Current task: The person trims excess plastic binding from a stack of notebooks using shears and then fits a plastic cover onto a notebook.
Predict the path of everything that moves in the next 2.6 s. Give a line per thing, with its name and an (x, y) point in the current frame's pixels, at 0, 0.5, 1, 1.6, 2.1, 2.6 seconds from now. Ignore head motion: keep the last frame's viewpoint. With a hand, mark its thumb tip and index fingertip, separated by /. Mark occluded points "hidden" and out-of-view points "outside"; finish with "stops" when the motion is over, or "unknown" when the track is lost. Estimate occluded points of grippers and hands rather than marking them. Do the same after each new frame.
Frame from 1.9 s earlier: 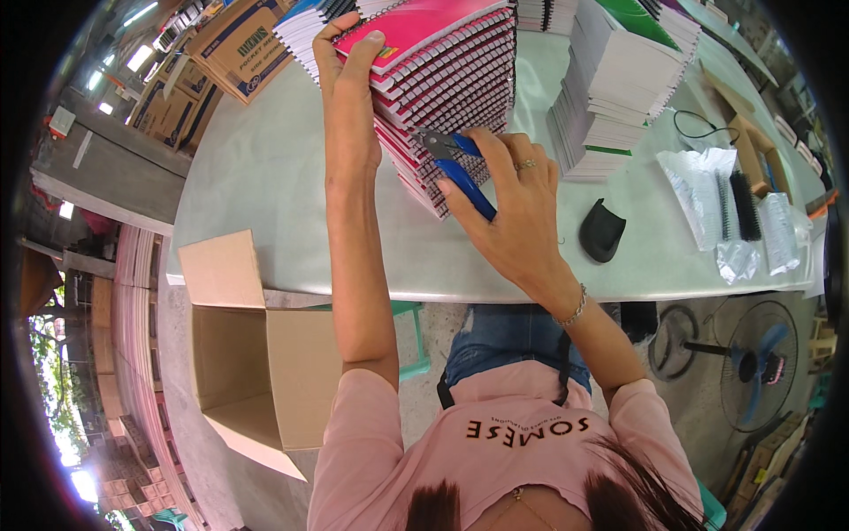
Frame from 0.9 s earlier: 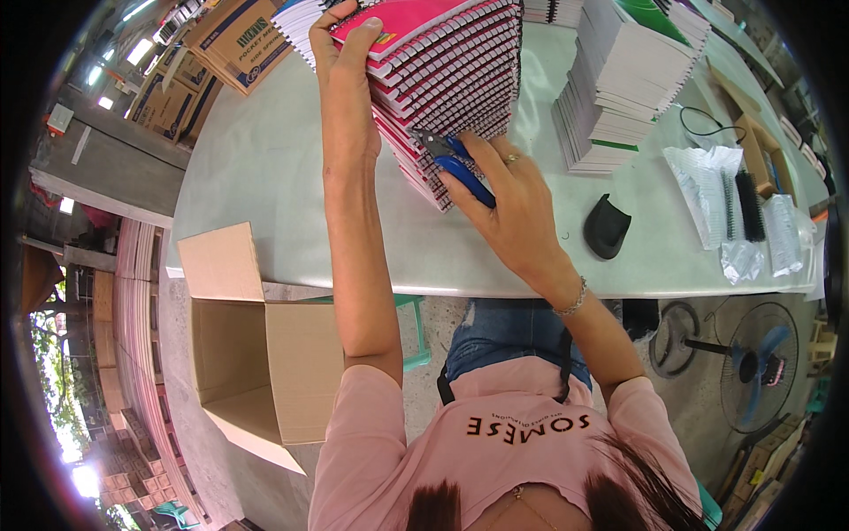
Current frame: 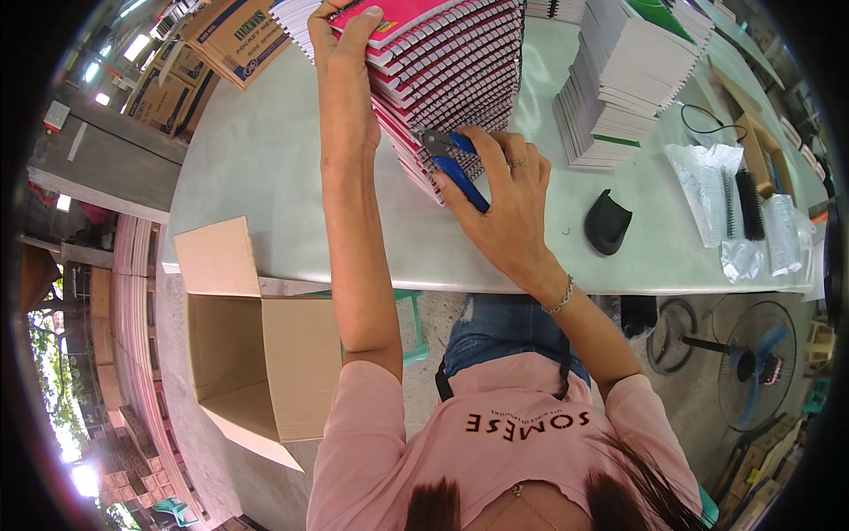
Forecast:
blue-handled cutters: (450, 157) (464, 155) (453, 164) (457, 172) stops
right hand: (442, 178)/(466, 134) (453, 181)/(476, 134) (444, 197)/(446, 168) (449, 196)/(447, 169) (452, 192)/(468, 150) (449, 195)/(451, 174)

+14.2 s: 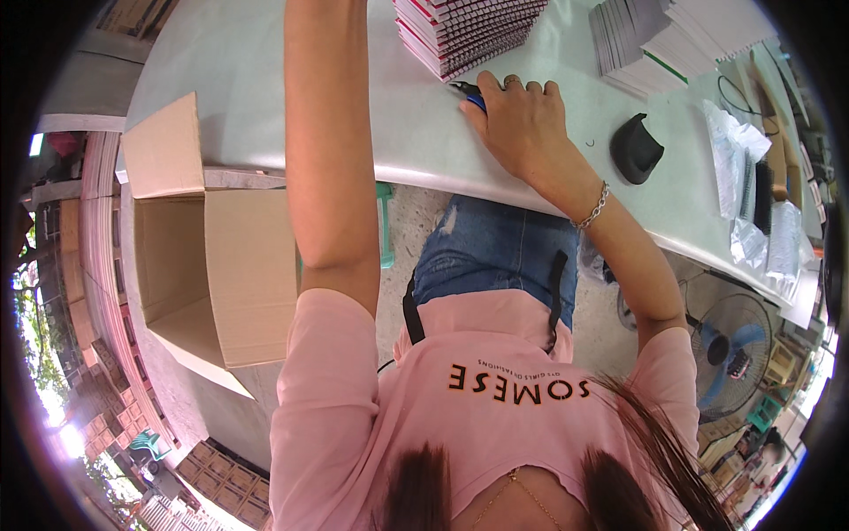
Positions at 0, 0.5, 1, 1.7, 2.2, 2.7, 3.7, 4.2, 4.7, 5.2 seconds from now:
stack of pink spiral notebooks: hidden hidden (471, 15) outside stops
blue-handled cutters: (471, 94) (474, 92) (464, 82) (706, 171) (708, 192) stops
stack of unbound green notebooks: (670, 42) (670, 42) (670, 42) (670, 42) (670, 42) (670, 42) (633, 10) (638, 11) (663, 35) (707, 85)
right hand: (467, 103)/(493, 90) (470, 103)/(493, 88) (455, 95)/(483, 101) (688, 154)/(698, 160) (609, 79)/(684, 89) (678, 80)/(671, 68) (632, 28)/(618, 16) (642, 36)/(618, 27) (666, 60)/(643, 50) (703, 96)/(682, 82)

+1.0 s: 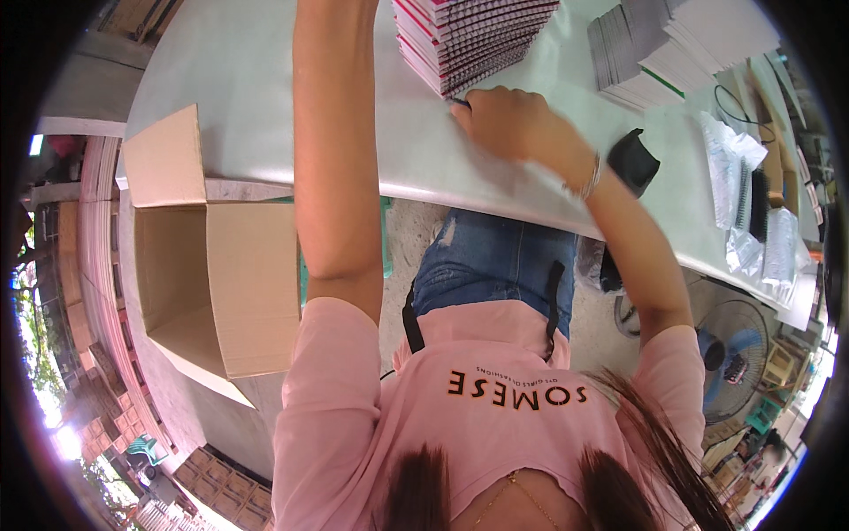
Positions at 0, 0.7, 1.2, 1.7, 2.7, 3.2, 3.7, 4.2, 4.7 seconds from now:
stack of pink spiral notebooks: (467, 37) outside stops
blue-handled cutters: (460, 102) (698, 182) (699, 202) stops
stack of unbound green notebooks: (670, 50) (670, 50) (670, 50) (670, 50) (628, 22) (633, 23) (658, 46) (702, 94) (680, 72)
right hand: (452, 114)/(479, 119) (681, 165)/(691, 170) (602, 94)/(677, 100) (671, 91)/(664, 79) (626, 40)/(612, 28) (635, 48)/(612, 39) (660, 71)/(637, 61) (696, 105)/(676, 92) (710, 102)/(692, 86)

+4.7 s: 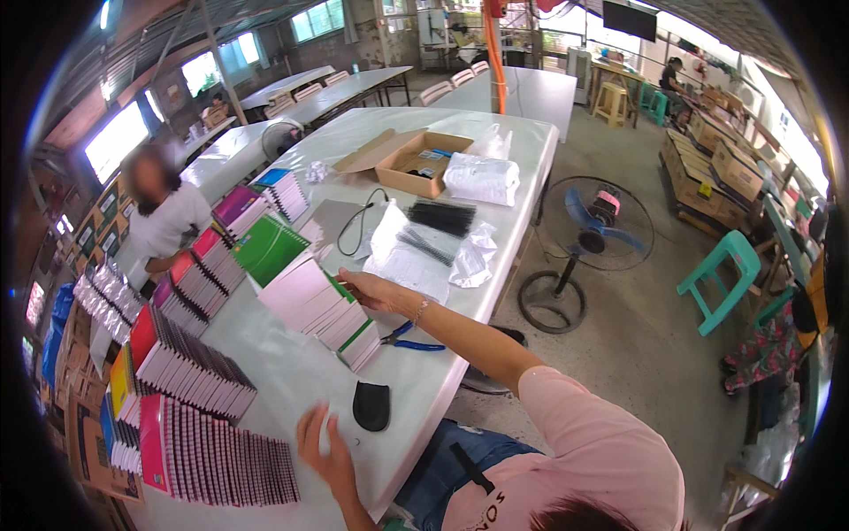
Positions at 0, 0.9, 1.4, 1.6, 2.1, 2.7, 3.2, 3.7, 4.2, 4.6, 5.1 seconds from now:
stack of pink spiral notebooks: (212, 458) (209, 451) (213, 448) (215, 441) (226, 407) (232, 331) (223, 315) (215, 315) (216, 309) (207, 327) (207, 327)
stack of unbound green notebooks: (312, 295) (297, 305) stops
left hand: (330, 426)/(317, 415) (285, 505)/(261, 491) (278, 501)/(264, 489) (278, 497)/(263, 483) (285, 469)/(266, 454) (289, 402)/(267, 394) (276, 378)/(259, 385) (269, 373)/(260, 379) (274, 371)/(267, 378) (271, 379)/(268, 389) (270, 382)/(268, 389)
right hand: (335, 275)/(325, 282) (309, 508)/(287, 455) (304, 503)/(286, 451) (304, 500)/(288, 448) (304, 482)/(298, 429) (293, 389)/(287, 354) (281, 361)/(271, 335) (275, 359)/(262, 334) (277, 358)/(274, 333) (299, 420)/(288, 410) (404, 339)/(395, 333)

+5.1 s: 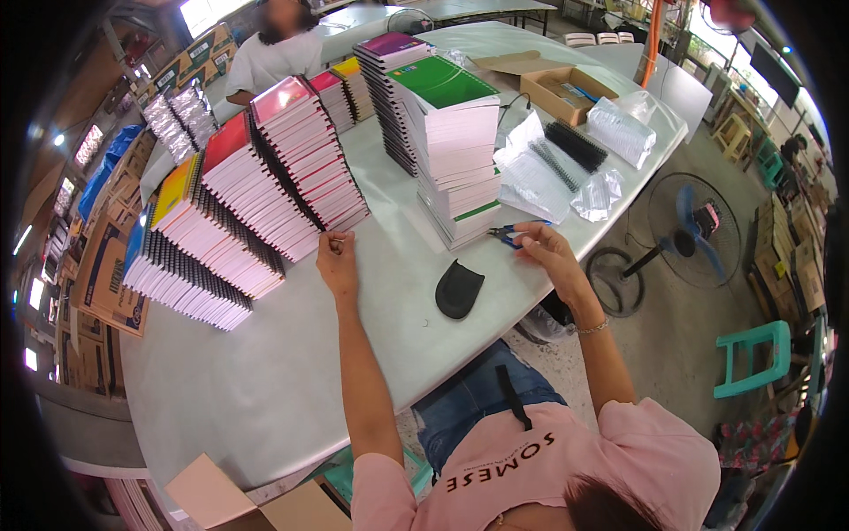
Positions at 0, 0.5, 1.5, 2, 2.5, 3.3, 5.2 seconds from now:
green-covered notebook: (442, 82) (442, 82) (402, 209) (370, 319) (392, 323) (381, 330) (377, 320)
left hand: (350, 233)/(344, 240) (351, 235)/(345, 240) (355, 240)/(345, 186) (350, 324)/(350, 312) (423, 316)/(389, 315) (415, 309)/(388, 315) (387, 313)/(355, 313)
right hand: (524, 239)/(513, 230) (539, 135)/(522, 131) (448, 189)/(434, 98) (568, 161)/(572, 159) (580, 171)/(582, 173) (606, 125)/(604, 121) (409, 297)/(403, 289)

